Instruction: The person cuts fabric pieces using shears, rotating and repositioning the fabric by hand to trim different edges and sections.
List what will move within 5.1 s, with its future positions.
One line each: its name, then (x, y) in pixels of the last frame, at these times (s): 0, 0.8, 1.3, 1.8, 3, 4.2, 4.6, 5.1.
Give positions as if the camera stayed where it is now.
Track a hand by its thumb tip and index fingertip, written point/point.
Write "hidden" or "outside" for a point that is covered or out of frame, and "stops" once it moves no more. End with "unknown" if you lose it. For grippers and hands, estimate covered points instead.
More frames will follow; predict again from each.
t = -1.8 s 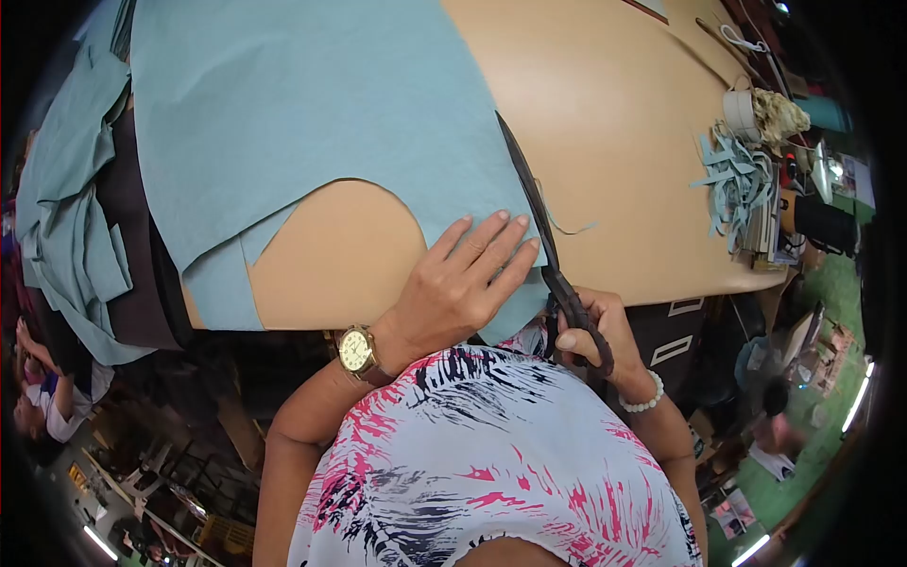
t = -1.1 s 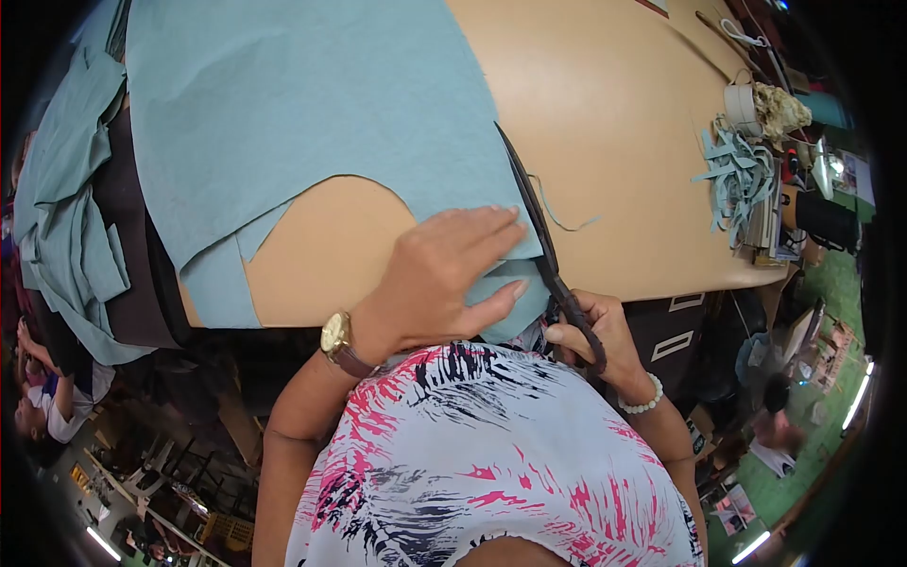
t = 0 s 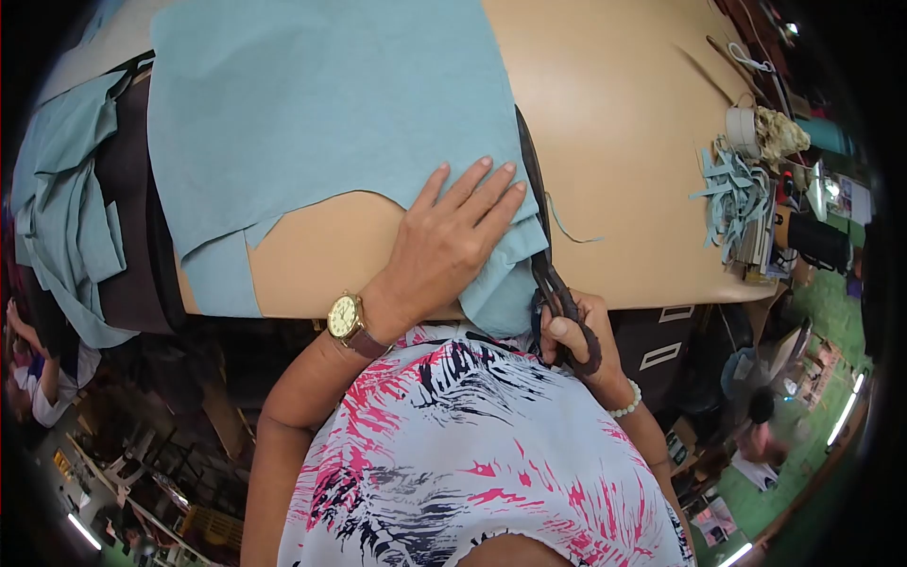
large black shears: (543, 258) (544, 265) (547, 250) (544, 257) (546, 216) (544, 218) (545, 207) (545, 208)
notched light blue fabric panel: (337, 113) (356, 103) (356, 109) (355, 115) (345, 101) (322, 94) (324, 92) (330, 87)
right hand: (540, 324)/(547, 328) (530, 333)/(548, 338) (542, 301)/(544, 316) (527, 311)/(541, 321) (533, 255)/(536, 281) (528, 263)/(541, 285) (524, 245)/(531, 274) (522, 241)/(527, 274)

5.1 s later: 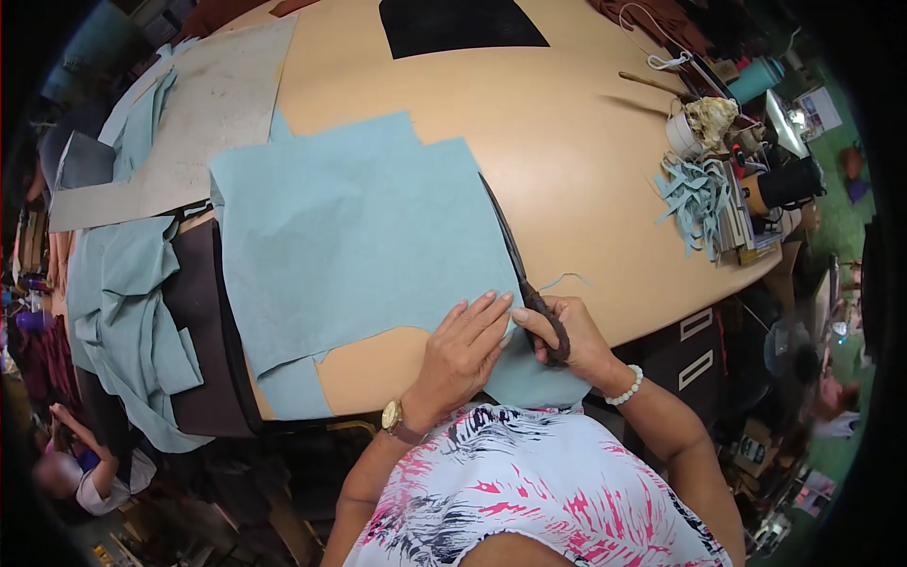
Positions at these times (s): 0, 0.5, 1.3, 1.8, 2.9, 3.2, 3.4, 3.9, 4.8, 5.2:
large black shears: (524, 283) (519, 262) (516, 240) (575, 162) (561, 151) (572, 167) (572, 167) (572, 167) (574, 169) (612, 294)
notched light blue fabric panel: (361, 241) (366, 244) (371, 252) (366, 250) (395, 281) (398, 283) (387, 294) (255, 315) (399, 238) (410, 255)
left hand: (501, 339)/(508, 310) (504, 352)/(520, 324) (499, 361)/(518, 327) (487, 233)/(454, 179) (433, 229)/(394, 183) (294, 258)/(265, 252) (243, 280)/(237, 282) (38, 211)/(27, 202) (524, 278)/(520, 241) (534, 297)/(542, 274)
right hand: (514, 313)/(529, 336) (507, 286)/(520, 312) (512, 275)/(526, 299) (582, 213)/(595, 198) (558, 165)/(561, 135) (492, 205)/(501, 188) (484, 223)/(489, 213) (386, 253)/(373, 201) (585, 212)/(591, 195) (623, 348)/(635, 340)

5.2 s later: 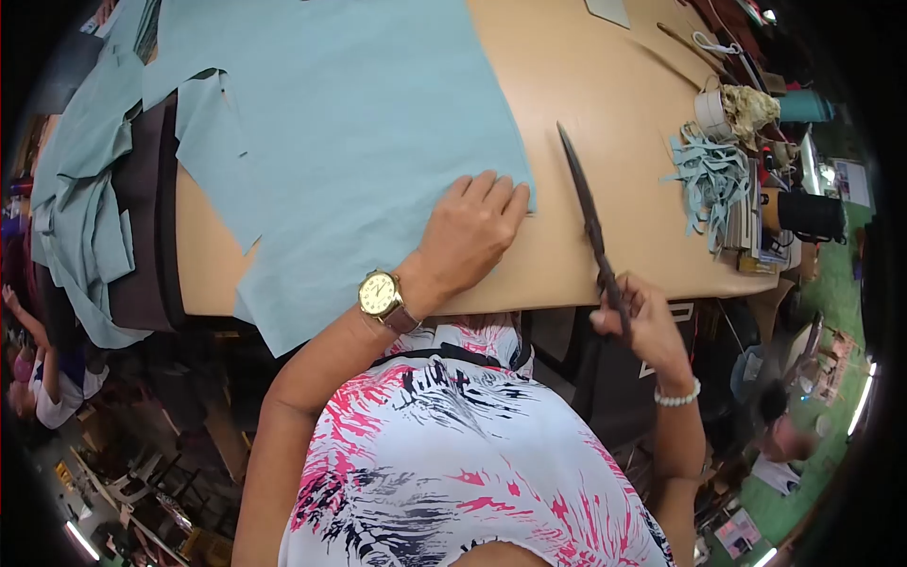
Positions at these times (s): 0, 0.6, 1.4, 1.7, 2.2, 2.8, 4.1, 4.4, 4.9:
large black shears: (595, 238) (557, 284) (555, 278) (555, 280) (549, 274) (540, 274) (537, 274) (538, 273) (548, 255)
notched light blue fabric panel: (361, 142) (363, 148) (374, 152) (375, 152) (369, 159) hidden (375, 177) (378, 158) (379, 124)
left hand: (500, 219)/(515, 194) (514, 222)/(524, 206) (517, 222)/(527, 206) (515, 221)/(527, 207) (513, 234)/(523, 219) unknown
right hand: (594, 309)/(610, 305) (544, 369)/(566, 360) (542, 354)/(567, 354) (544, 358)/(573, 359) (540, 352)/(562, 345) (533, 342)/(551, 339) (528, 324)/(548, 330) (525, 325)/(545, 334) (542, 334)/(556, 334)

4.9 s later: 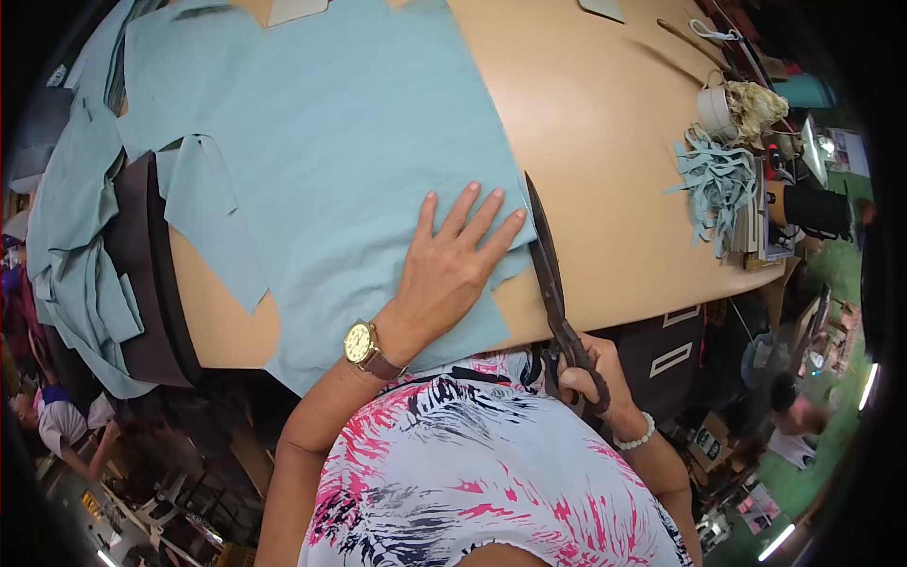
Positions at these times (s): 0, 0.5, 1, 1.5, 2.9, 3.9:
notched light blue fabric panel: (368, 170) (366, 181) (370, 184) (378, 180) hidden (376, 197)
left hand: (488, 249)/(514, 214) (493, 272)/(523, 237) (490, 279)/(523, 240) (488, 294)/(524, 255) unknown
right hand: (551, 374)/(564, 369) (539, 358)/(553, 353) (536, 363)/(553, 363) (531, 349)/(546, 348) (529, 332)/(526, 333) (523, 344)/(527, 354)

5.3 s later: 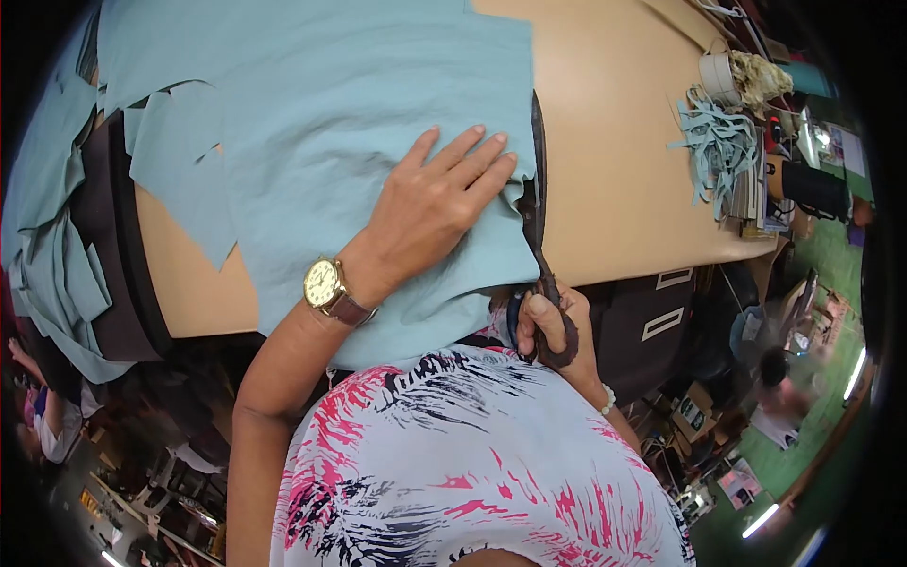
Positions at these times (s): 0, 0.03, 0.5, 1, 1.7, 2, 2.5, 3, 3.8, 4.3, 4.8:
large black shears: (536, 238) (535, 239) (535, 238) (546, 223) (546, 226) (541, 235) (537, 243) (556, 221) (552, 222) (547, 215) (595, 37)
notched light blue fabric panel: (368, 142) (370, 141) (365, 142) (375, 145) (376, 141) (377, 139) (378, 141) (377, 145) (380, 148) (368, 148) (318, 138)
left hand: (474, 186)/(510, 154) (474, 186)/(510, 155) (476, 186)/(511, 158) (489, 204)/(522, 178) unknown
right hand: (523, 295)/(522, 312) (522, 296)/(521, 313) (513, 307)/(521, 319) (540, 276)/(531, 293) (539, 270)/(524, 284) (530, 278)/(522, 287) (515, 285)/(518, 294) (545, 261)/(539, 282) (533, 250)/(521, 268) (525, 246)/(529, 269) (584, 89)/(617, 115)

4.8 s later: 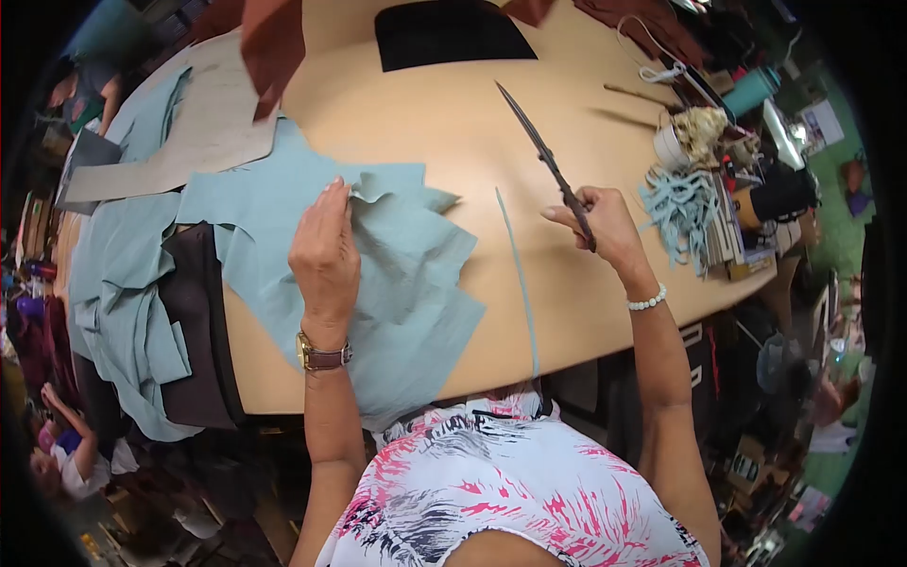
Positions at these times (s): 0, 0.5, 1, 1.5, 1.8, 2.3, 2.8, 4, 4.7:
notched light blue fabric panel: (371, 269) (378, 272) (379, 269) (383, 269) (494, 189) (209, 235) stops
light blue fabric panel: hidden hidden hidden hidden (154, 199) (186, 164) (196, 155) (209, 116) (385, 182)
thin light blue fabric strip: (522, 276) (519, 273) (638, 183) (690, 179) hidden hidden hidden hidden hidden
left hand: (342, 210)/(344, 182) (374, 226)/(361, 211) (376, 229)/(364, 211) (393, 230)/(395, 206) outside (145, 107)/(115, 92) (250, 147)/(222, 142) unknown
right hand: (547, 213)/(575, 224) (533, 287)/(533, 260) (702, 150)/(700, 143) (699, 132)/(697, 126) (586, 111)/(551, 98) (457, 155)/(445, 170) (439, 179)/(441, 175) (190, 125)/(227, 48) (459, 86)/(473, 28)

